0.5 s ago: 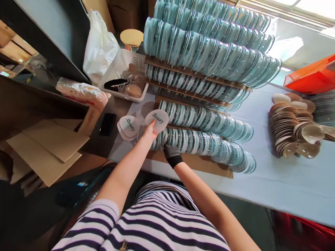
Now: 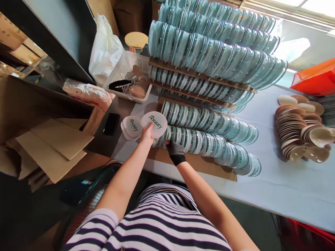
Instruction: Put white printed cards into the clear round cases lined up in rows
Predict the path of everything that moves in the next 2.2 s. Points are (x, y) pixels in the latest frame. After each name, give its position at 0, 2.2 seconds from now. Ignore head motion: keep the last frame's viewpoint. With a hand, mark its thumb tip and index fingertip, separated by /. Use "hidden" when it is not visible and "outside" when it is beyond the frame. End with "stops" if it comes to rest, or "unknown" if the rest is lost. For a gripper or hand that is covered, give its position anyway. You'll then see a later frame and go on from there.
right hand: (167, 143)/(168, 144) (172, 163)/(172, 155)

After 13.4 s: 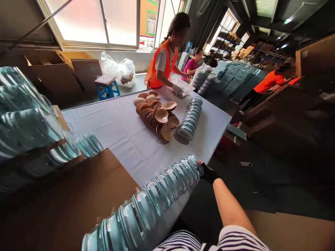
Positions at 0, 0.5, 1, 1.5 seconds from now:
long row of clear round cases: hidden (199, 161) (208, 146) (208, 128)

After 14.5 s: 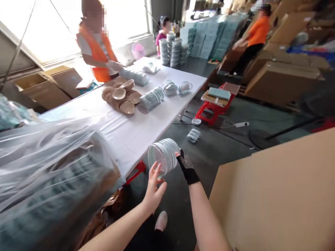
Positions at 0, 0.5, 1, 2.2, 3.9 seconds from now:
long row of clear round cases: (153, 98) (153, 98) (153, 98) (154, 100) (165, 103)
short stack of clear round cases: (164, 156) (140, 139) (140, 138) hidden hidden
right hand: (175, 153)/(173, 146) (144, 142)/(147, 134) (150, 143)/(146, 132) (163, 88)/(165, 86) (185, 88)/(186, 86)

